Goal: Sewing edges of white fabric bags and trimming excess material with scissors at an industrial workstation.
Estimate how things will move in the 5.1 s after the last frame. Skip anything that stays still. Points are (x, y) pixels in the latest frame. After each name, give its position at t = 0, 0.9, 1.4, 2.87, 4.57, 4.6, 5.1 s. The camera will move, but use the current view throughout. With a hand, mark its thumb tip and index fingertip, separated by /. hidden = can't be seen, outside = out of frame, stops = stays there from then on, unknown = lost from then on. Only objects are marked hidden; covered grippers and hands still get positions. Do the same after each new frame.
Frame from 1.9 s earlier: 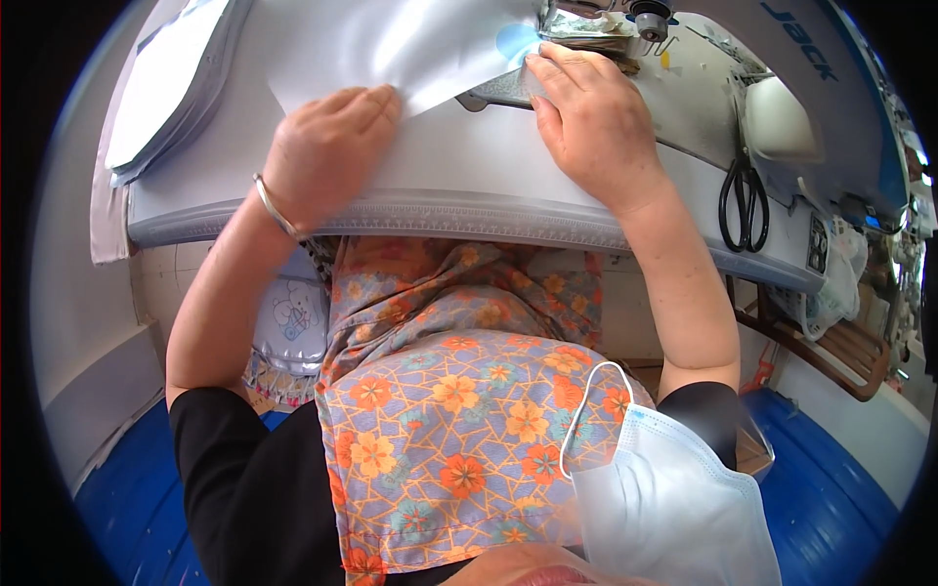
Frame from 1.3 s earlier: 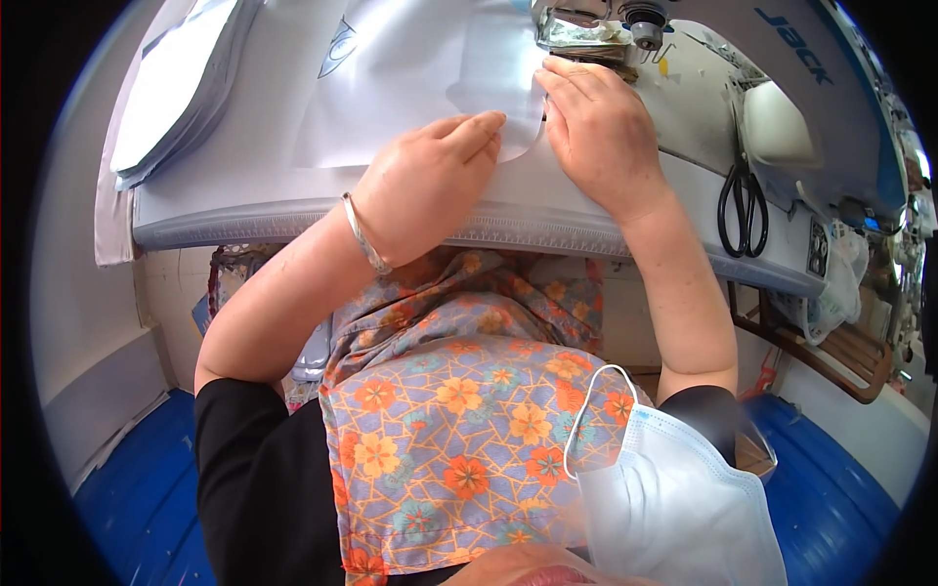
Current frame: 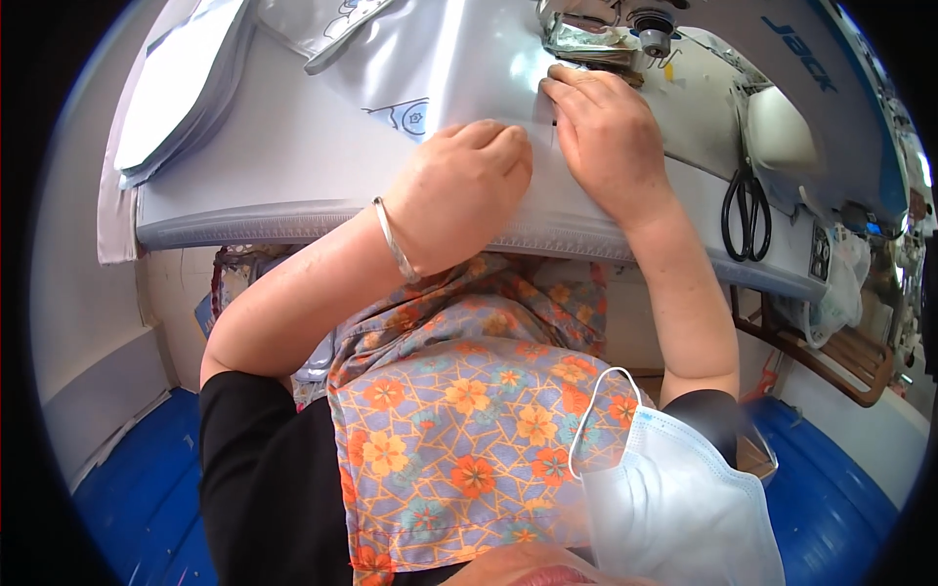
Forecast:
black scissors: (744, 192) (744, 192) (744, 192) (528, 303) (736, 193) stops
white printed fabric panel: (325, 26) (325, 26) (325, 26) (270, 226) (268, 324) stops
white printed fabric panel: (447, 73) (434, 18) (439, 30) (424, 113) (436, 126) (435, 124) (436, 56)
left hand: (502, 187)/(512, 164) (362, 46)/(376, 29) (360, 126)/(376, 105) (377, 219)/(382, 216) (510, 250)/(529, 210) (510, 250)/(528, 210) (512, 166)/(522, 137)
right hand: (565, 107)/(547, 81) (548, 112)/(538, 75) (548, 114)/(540, 76) (557, 356)/(512, 265) (583, 91)/(569, 76) (580, 94)/(563, 77) (576, 103)/(550, 80)

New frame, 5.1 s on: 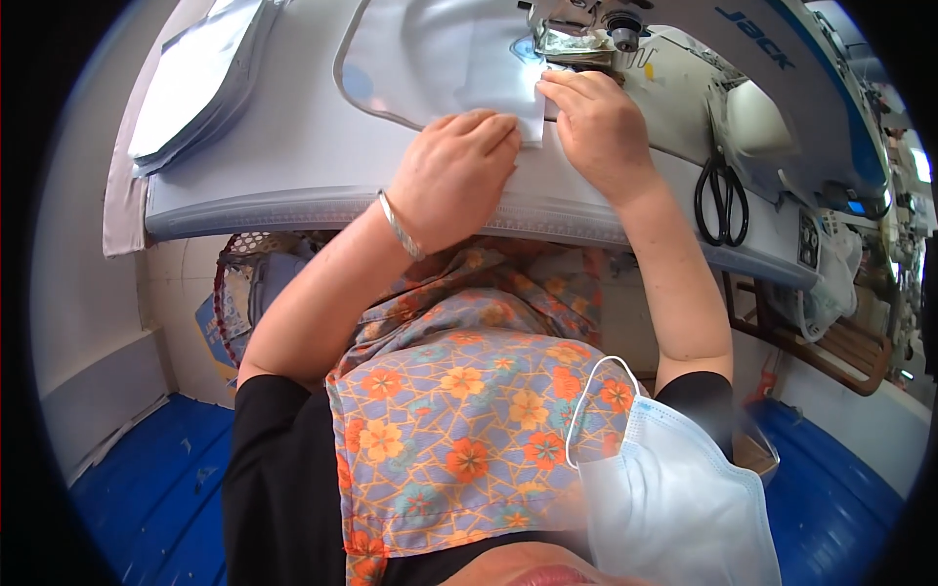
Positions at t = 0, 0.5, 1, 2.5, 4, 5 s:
white printed fabric panel: (440, 62) (443, 21) (310, 22) stops
white fabric panel with blue dot: (188, 85) (188, 85) (167, 106) (419, 157) (412, 63) (437, 45)
left hand: (510, 162)/(518, 135) (503, 82)/(518, 70) (269, 59)/(258, 35) (499, 84)/(531, 59) (391, 137)/(405, 118) (414, 98)/(443, 71)
right hand: (567, 105)/(543, 84) (567, 95)/(543, 69) (578, 101)/(563, 81) (539, 118)/(525, 88) (520, 121)/(517, 78) (536, 118)/(526, 82)

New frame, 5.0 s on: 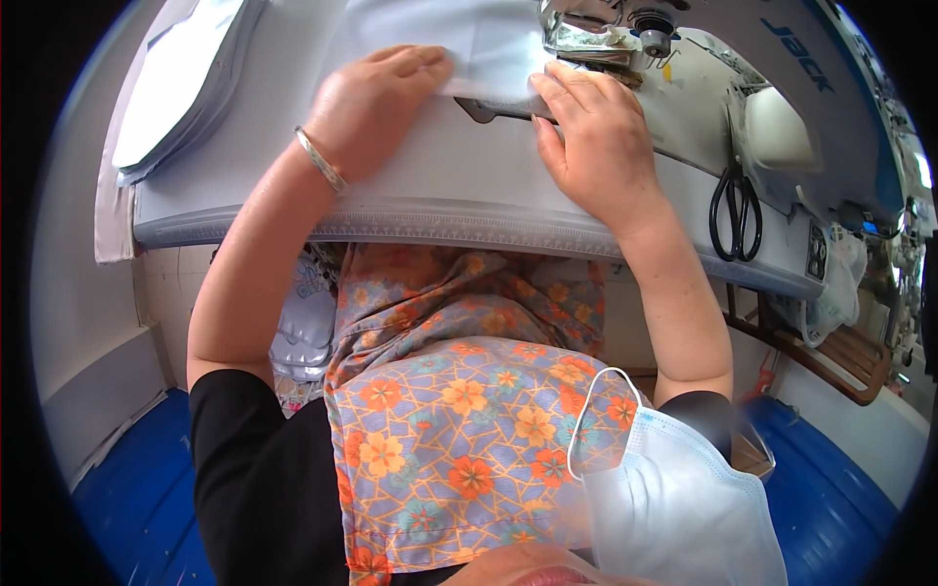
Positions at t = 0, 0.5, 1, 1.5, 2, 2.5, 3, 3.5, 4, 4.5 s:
black scissors: (733, 190) (733, 190) (733, 190) (733, 190) (733, 190) (733, 190) (720, 204) (498, 294) (692, 227) hidden
white printed fabric panel: (294, 15) (294, 15) (294, 15) (294, 15) (294, 15) (294, 15) (294, 15) (248, 242) (234, 269) (265, 337)
white fabric panel with blue dot: (440, 37) (419, 59) (431, 47) (440, 13) (442, 17) (438, 135) (417, 136) outside stops
left hand: (414, 93)/(445, 64) (437, 155)/(452, 126) (514, 134)/(524, 113) (416, 46)/(442, 30) (330, 78)/(351, 55) (504, 284)/(505, 276) (480, 284)/(468, 282) (387, 230)/(374, 236) (280, 286)/(283, 282) (434, 238)/(434, 179)
right hand: (546, 118)/(537, 78) (537, 118)/(527, 72) (557, 110)/(544, 82) (545, 112)/(542, 72) (541, 118)/(540, 72) (565, 112)/(552, 83) (726, 247)/(739, 198) (517, 325)/(481, 248) (690, 219)/(688, 179) (687, 132)/(682, 111)

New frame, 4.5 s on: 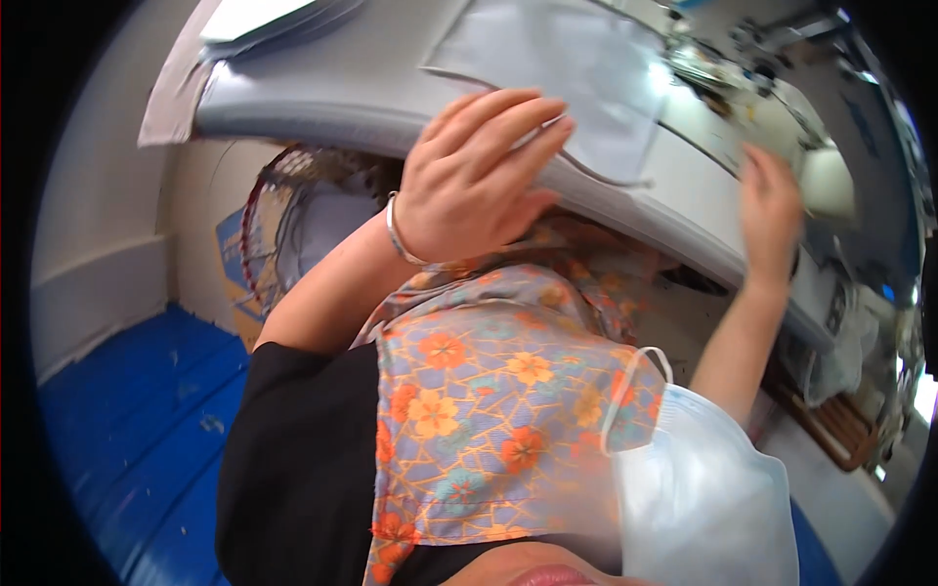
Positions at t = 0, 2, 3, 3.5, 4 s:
white fabric panel with blue dot: (256, 15) outside outside (533, 97) (550, 94)
left hand: (537, 186)/(563, 130) outside (475, 34)/(467, 28) (613, 86)/(645, 70) (628, 77)/(655, 65)
right hand: (760, 170)/(759, 152) (692, 125)/(685, 90) (682, 122)/(677, 95) (645, 130)/(640, 97) (660, 117)/(657, 87)

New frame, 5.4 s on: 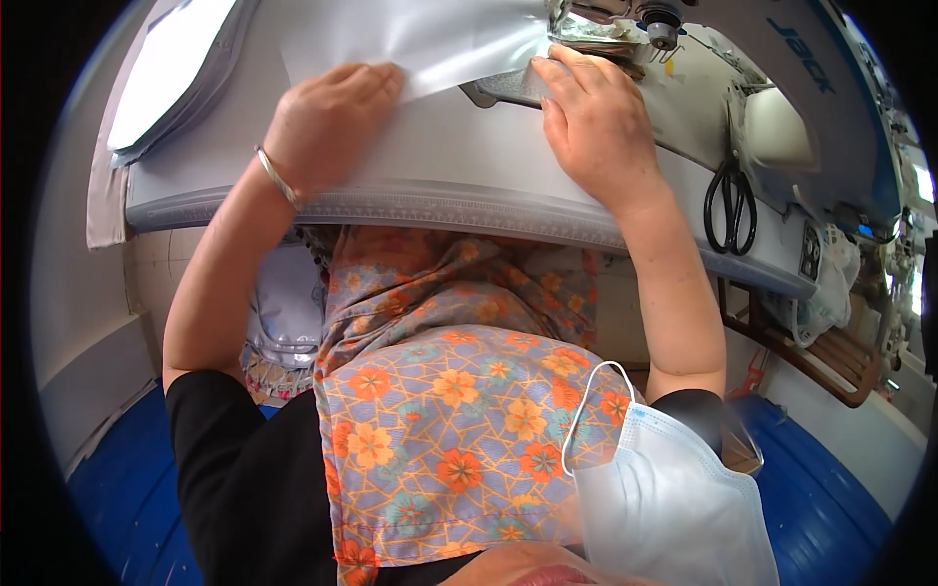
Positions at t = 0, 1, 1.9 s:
white fabric panel with blue dot: (418, 41) (443, 27) (440, 59)
left hand: (373, 103)/(393, 76) (426, 82)/(455, 52) (500, 171)/(512, 146)

